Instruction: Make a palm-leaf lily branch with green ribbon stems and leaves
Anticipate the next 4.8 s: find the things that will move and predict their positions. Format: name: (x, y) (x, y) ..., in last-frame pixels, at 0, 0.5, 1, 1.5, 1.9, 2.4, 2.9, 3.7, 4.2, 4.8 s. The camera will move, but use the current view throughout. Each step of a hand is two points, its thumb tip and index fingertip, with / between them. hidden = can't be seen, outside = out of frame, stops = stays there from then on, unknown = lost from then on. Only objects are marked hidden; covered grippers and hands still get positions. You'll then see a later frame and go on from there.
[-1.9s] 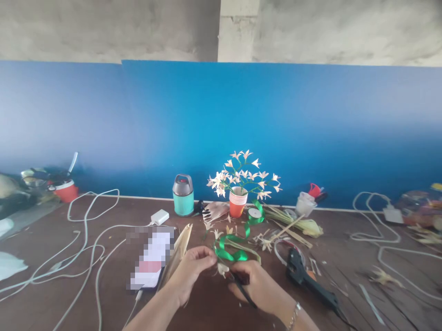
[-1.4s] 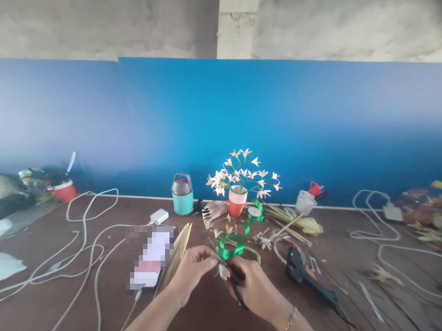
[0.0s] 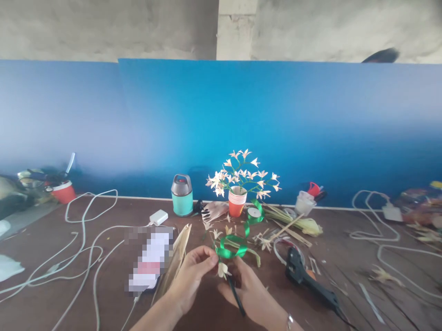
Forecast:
right hand: (222, 287)/(219, 271) (223, 289)/(219, 271) (221, 289)/(221, 274) (218, 283)/(216, 271) (216, 283)/(215, 277) (215, 284)/(214, 275) (218, 282)/(219, 279) (213, 283)/(222, 281) stops

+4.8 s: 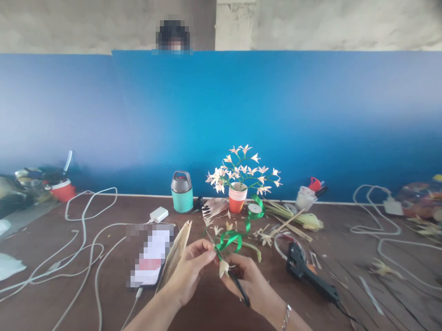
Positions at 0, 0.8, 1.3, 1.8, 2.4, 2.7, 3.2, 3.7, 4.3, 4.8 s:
black-handled scissors: (238, 284) (237, 282) (239, 283) (238, 282) (234, 270) (233, 276) (226, 292) stops
palm-leaf lily with green stem: (224, 268) (223, 268) (224, 269) (225, 270) (213, 261) (220, 261) (223, 268) (225, 271) (234, 250) (230, 254)
left hand: (217, 251)/(212, 255) (216, 250)/(213, 255) (217, 253)/(213, 257) (217, 253)/(213, 256) (210, 248)/(209, 244) (213, 248)/(212, 250) (219, 253)/(219, 260) (223, 260)/(222, 266) (230, 269)/(228, 262) (230, 265)/(231, 274)
right hand: (215, 279)/(225, 278) (215, 277)/(226, 278) (216, 283)/(227, 274) (216, 277)/(227, 275) (236, 279)/(236, 265) (230, 294)/(232, 265) (235, 256)/(230, 254) (229, 268)/(223, 267) (228, 260)/(232, 260) (225, 265)/(227, 270)

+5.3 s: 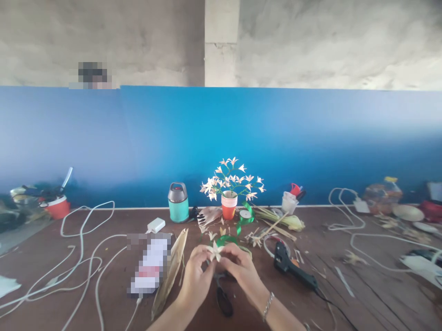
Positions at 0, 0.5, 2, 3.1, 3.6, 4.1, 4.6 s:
palm-leaf lily with green stem: (215, 252) (205, 234) hidden (203, 237) stops
green satin ribbon: (228, 240) (225, 246) (238, 234) (242, 237) (242, 235) (238, 235) (238, 235)
pale palm-leaf lily blossom: hidden hidden hidden (215, 210) (216, 240) (220, 248) (219, 249)
left hand: (215, 257)/(217, 266) (198, 245)/(199, 249) (224, 233)/(223, 236) (218, 215)/(216, 221) (219, 248)/(215, 252) (216, 257)/(213, 261) (219, 260)/(217, 263)
right hand: (220, 257)/(220, 256) (242, 257)/(233, 254) (231, 265)/(226, 266) (234, 265)/(231, 270) (231, 260)/(225, 264) (265, 240)/(259, 239) (264, 234)/(260, 240)

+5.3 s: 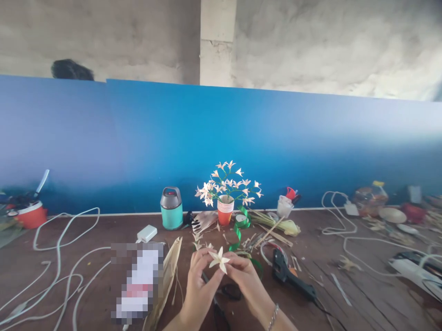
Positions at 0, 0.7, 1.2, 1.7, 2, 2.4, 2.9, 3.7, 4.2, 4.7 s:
pale palm-leaf lily blossom: (219, 260) (218, 263) (223, 267) (224, 270) (224, 273) (225, 276) (224, 276) (220, 275) (219, 275) (218, 272)
left hand: (221, 268)/(221, 262) (212, 265)/(215, 273) (219, 272)/(219, 273) (218, 274)/(219, 280) (221, 278)/(223, 277) (221, 283)/(223, 287) (221, 279)/(217, 288) (216, 276)/(215, 285) (216, 278)/(214, 278) (212, 276)/(213, 280)
right hand: (222, 267)/(222, 268) (229, 265)/(228, 282) (226, 274)/(228, 283) (227, 280)/(230, 291) (229, 283)/(233, 290) (231, 286)/(233, 291) (230, 281)/(231, 286) (228, 276)/(232, 284) (231, 268)/(233, 280) (252, 282)/(234, 279)

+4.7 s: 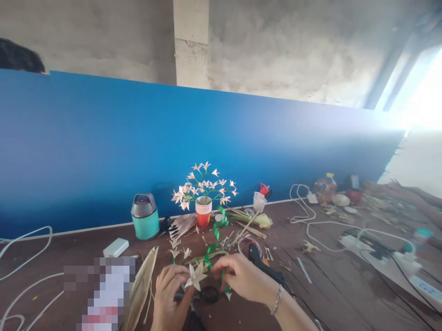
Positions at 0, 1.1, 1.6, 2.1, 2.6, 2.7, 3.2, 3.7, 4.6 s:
pale palm-leaf lily blossom: (195, 276) (194, 275) (184, 255) (196, 267) (194, 271) stops
left hand: (190, 281)/(190, 286) (187, 282)/(188, 284) (186, 265)/(189, 267) (195, 273)/(195, 273) (196, 274)/(197, 278) (196, 275)/(198, 279) (195, 278)/(200, 274) (193, 280)/(199, 269) (196, 277)/(200, 276)

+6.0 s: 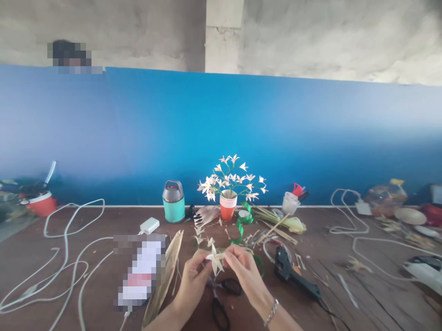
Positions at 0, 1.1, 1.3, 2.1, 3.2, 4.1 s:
pale palm-leaf lily blossom: (215, 259) (218, 261) (218, 259) (221, 267) stops
left hand: (216, 260)/(218, 264) (217, 263)/(219, 270) (217, 263)/(219, 268) (219, 267)/(225, 269) (219, 266)/(224, 271) (222, 270)/(220, 272)
right hand: (224, 252)/(227, 267) (223, 259)/(224, 256) (225, 255)/(225, 252) (221, 262)/(225, 262) (222, 262)/(223, 261) (223, 265)/(220, 264)

